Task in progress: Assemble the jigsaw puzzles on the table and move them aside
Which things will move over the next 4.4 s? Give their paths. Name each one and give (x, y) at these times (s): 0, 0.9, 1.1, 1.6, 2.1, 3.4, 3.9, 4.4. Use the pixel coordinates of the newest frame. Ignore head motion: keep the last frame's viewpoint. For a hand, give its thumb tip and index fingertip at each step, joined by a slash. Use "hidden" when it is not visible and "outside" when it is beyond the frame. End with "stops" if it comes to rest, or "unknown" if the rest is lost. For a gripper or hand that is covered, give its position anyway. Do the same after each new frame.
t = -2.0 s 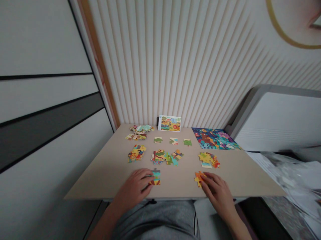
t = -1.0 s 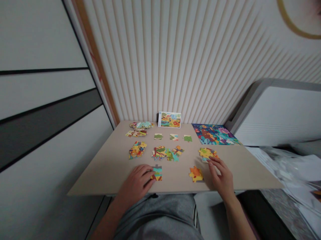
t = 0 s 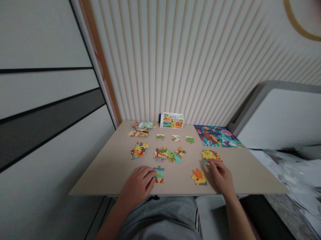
cream and teal sky puzzle piece: (176, 138) (176, 138) (176, 138) (176, 138) (175, 138) (167, 138) stops
left hand: (154, 179)/(158, 175) (150, 181)/(158, 176) (151, 181)/(158, 176) (151, 181)/(158, 174) (157, 139)/(158, 141) (155, 143)/(160, 141) stops
right hand: (211, 163)/(208, 163) (211, 164)/(207, 163) (211, 164)/(207, 163) (210, 163)/(207, 162) (178, 141)/(176, 138) (167, 141)/(166, 138) (167, 140)/(167, 138) (169, 136)/(168, 136)

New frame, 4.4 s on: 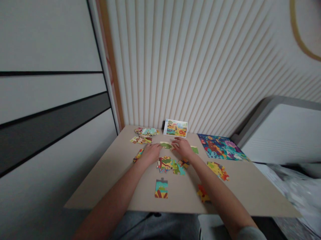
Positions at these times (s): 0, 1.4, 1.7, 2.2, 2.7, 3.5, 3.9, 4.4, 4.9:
pink and cream sky puzzle piece: hidden hidden hidden hidden hidden (164, 164) (164, 164) (162, 163) (179, 146)
tree branch puzzle piece: (165, 163) (165, 163) (165, 163) (165, 163) (165, 163) (158, 155) (155, 151) (156, 151) (164, 159)
orange and purple puzzle piece: (184, 163) (184, 163) (184, 163) (184, 162) (188, 167) hidden hidden (193, 169) (193, 169)
left hand: (158, 151)/(164, 148) (159, 192)/(165, 185) (159, 192)/(166, 184) (159, 192)/(166, 184) (160, 177)/(166, 170) (161, 157)/(163, 147) (158, 152)/(159, 143) (158, 153)/(160, 144) (164, 160)/(167, 152)
right hand: (173, 144)/(172, 144) (200, 155)/(196, 156) (199, 156)/(195, 157) (189, 165)/(186, 159) (188, 165)/(187, 167) (180, 175)/(178, 167) (182, 170)/(181, 167) (161, 170)/(162, 158) (181, 151)/(179, 142)

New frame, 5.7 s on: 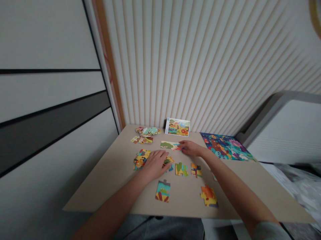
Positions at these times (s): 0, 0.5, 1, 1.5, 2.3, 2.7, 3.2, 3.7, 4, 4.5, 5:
teal and green puzzle piece with cream edge: (221, 177) (221, 177) (221, 177) (221, 177) (221, 177) (221, 177) (220, 175) (215, 170) (209, 162) (205, 160) (200, 153)
tree branch puzzle piece: (168, 160) (167, 160) (166, 161) (163, 161) (162, 162) (161, 160) (163, 162) stops
yellow puzzle piece with green patch: hidden hidden hidden hidden (228, 167) (242, 182) (243, 182) stops
left hand: (170, 163)/(170, 154) (170, 158)/(167, 152) (169, 158)/(166, 150) (166, 158)/(164, 149) (164, 167)/(164, 156) (164, 163)/(163, 155) (166, 166)/(165, 159) stops
right hand: (184, 150)/(176, 148) (184, 151)/(178, 149) (195, 146)/(188, 143) (203, 153)/(197, 150) (228, 172)/(228, 163) (243, 187)/(243, 180) (220, 181)/(214, 168) (213, 178)/(207, 163) (209, 158)/(209, 162) (208, 158)/(208, 165) (202, 152)/(200, 149)

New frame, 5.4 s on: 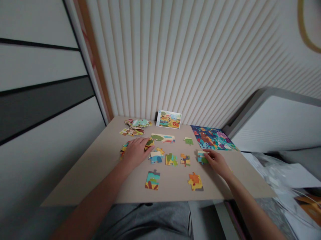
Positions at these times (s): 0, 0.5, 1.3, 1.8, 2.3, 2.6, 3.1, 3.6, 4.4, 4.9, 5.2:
blue elephant puzzle piece: (156, 157) (156, 157) (178, 138) (175, 139) stops
teal and green puzzle piece with cream edge: (202, 157) (202, 161) (202, 161) (202, 161) (202, 161) (202, 161) (201, 159) (180, 142) stops
tree branch puzzle piece: (149, 143) (150, 144) (158, 152) stops
left hand: (153, 147)/(151, 140) (154, 147)/(153, 141) (161, 157)/(161, 150) (159, 149)/(157, 143) (155, 148)/(154, 143) (154, 149)/(154, 143) (152, 148)/(152, 143) (151, 148)/(150, 143) (152, 149)/(151, 143) (151, 148)/(150, 143) (149, 147)/(148, 143)
right hand: (205, 154)/(203, 151) (171, 162)/(167, 154) (180, 142)/(177, 139) (178, 144)/(175, 141) (187, 140)/(182, 137) (194, 147)/(188, 145) (203, 168)/(198, 154) (181, 146)/(178, 138) (182, 140)/(181, 138) (191, 148)/(191, 145) (191, 147)/(190, 141)

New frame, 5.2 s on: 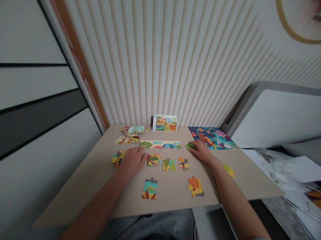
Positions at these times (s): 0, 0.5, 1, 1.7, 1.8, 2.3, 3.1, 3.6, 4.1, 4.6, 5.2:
green bush corner puzzle piece: (190, 146) (184, 145) (183, 145) (183, 145) (184, 145) (187, 143) stops
tree branch puzzle piece: (153, 159) (153, 159) (153, 159) (153, 159) (153, 159) (153, 159) (153, 161) (150, 152) (152, 153) (154, 156) (151, 147)
left hand: (146, 154)/(145, 150) (146, 154)/(146, 150) (146, 154)/(145, 150) (147, 154)/(146, 150) (147, 153)/(148, 150) (150, 151)/(150, 146) (154, 168)/(154, 158) (152, 155)/(151, 145) (153, 157)/(152, 143) (154, 161)/(156, 147) (152, 153)/(151, 142)
right hand: (189, 149)/(189, 143) (184, 149)/(183, 145) (185, 149)/(183, 145) (186, 148)/(181, 146) (187, 148)/(183, 146) (188, 148)/(186, 145) (191, 148)/(188, 146) (191, 148)/(187, 148) stops

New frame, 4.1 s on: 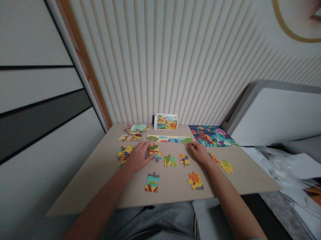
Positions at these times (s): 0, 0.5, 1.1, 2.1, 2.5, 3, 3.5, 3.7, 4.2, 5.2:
tree branch puzzle piece: (153, 149) (155, 152) (153, 143) (170, 159) stops
left hand: (155, 154)/(153, 140) (156, 157)/(157, 144) (153, 150)/(152, 139) (166, 163)/(168, 155) (149, 169)/(154, 162) (149, 187)/(154, 177) (144, 188)/(148, 176) (144, 187)/(148, 175) (145, 187)/(149, 175) (142, 185)/(146, 177)
right hand: (190, 145)/(187, 145) (190, 146)/(187, 146) (189, 146)/(186, 146) (211, 164)/(212, 157) (219, 165)/(220, 159) (223, 169)/(228, 163) (223, 168)/(227, 163) (210, 165)/(212, 157) (211, 162)/(211, 155) (168, 164)/(164, 158)

